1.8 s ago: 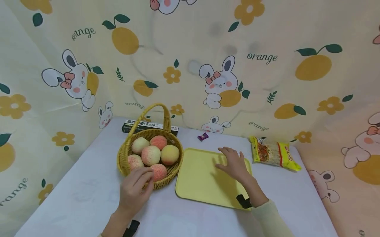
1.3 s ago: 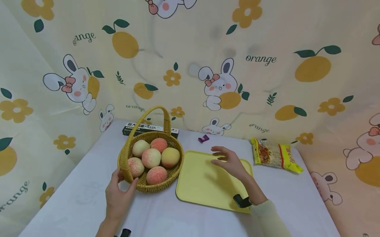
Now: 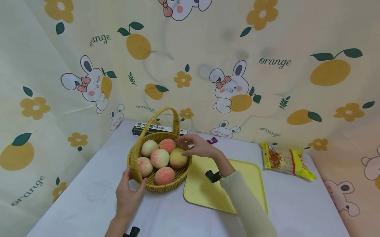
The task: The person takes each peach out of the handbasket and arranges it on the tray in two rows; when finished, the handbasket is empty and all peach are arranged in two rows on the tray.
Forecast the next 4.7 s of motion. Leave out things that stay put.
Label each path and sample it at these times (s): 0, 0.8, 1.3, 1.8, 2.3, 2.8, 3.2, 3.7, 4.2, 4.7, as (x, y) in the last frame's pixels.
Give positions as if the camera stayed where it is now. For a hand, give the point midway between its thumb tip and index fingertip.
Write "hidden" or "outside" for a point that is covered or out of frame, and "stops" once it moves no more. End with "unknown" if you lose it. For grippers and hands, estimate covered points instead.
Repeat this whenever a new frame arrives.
pink and cream peach: (160, 158) (160, 158) (159, 159) (160, 160) (160, 159) (159, 157) (163, 153) (184, 147) (200, 149) (204, 155)
right hand: (182, 147) (162, 152) (158, 155) (157, 159) (157, 160) (157, 156) (163, 151) (185, 144) (202, 146) (206, 152)

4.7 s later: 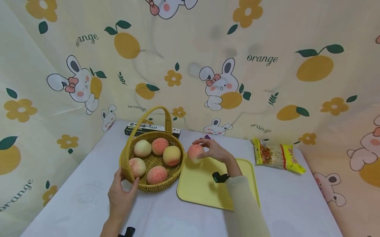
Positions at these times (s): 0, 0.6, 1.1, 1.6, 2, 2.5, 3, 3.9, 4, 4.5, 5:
pink peach: (160, 146) (160, 146) (160, 146) (160, 146) (160, 146) (160, 146) (160, 146) (159, 147) (159, 147) (158, 149) (155, 155)
right hand: (198, 150) (197, 155) (198, 155) (198, 154) (193, 147) (174, 143) (165, 145) (159, 143) (160, 143) (160, 145) (156, 150)

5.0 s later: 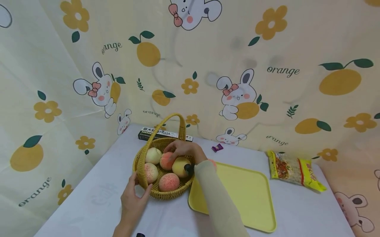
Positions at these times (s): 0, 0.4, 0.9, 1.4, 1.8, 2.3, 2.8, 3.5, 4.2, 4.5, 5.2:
pink peach: (168, 161) (168, 162) (167, 163) (168, 161) (169, 158) (172, 156) (184, 151) (221, 156) (236, 175) (236, 178) (230, 174)
right hand: (169, 156) (167, 158) (167, 160) (168, 157) (171, 154) (174, 152) (187, 148) (224, 153) (238, 171) (237, 173) (231, 171)

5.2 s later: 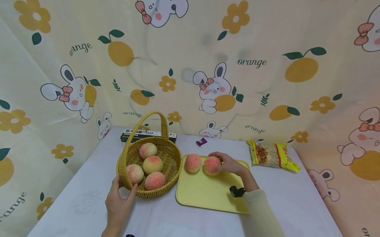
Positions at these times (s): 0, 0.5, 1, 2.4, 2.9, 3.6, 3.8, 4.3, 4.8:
yellow peach with red blush: (153, 165) (153, 165) (153, 165) (153, 165) (153, 165) (153, 165) (153, 165) (140, 160) (142, 160)
right hand: (214, 163) (216, 162) (214, 162) (175, 146) (158, 153) (151, 159) (152, 162) (153, 167) (153, 167)

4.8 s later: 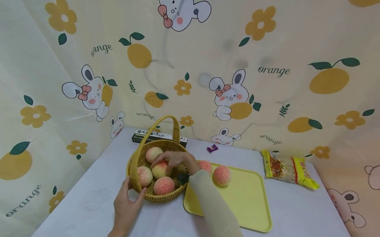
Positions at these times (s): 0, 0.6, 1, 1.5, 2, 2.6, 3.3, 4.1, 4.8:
yellow peach with red blush: (161, 170) (161, 170) (165, 169) (164, 168) (165, 167) (173, 159) (206, 158) (242, 167) (247, 179)
right hand: (163, 171) (162, 171) (164, 168) (164, 165) (165, 164) (174, 155) (208, 154) (244, 162) (249, 175)

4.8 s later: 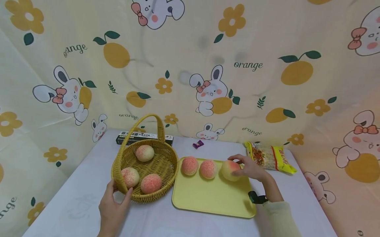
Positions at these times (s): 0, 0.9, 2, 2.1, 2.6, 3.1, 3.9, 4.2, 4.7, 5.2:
right hand: (233, 166) (234, 169) (233, 168) (233, 168) (233, 161) (214, 150) (167, 144) (157, 144) (147, 146) (144, 150)

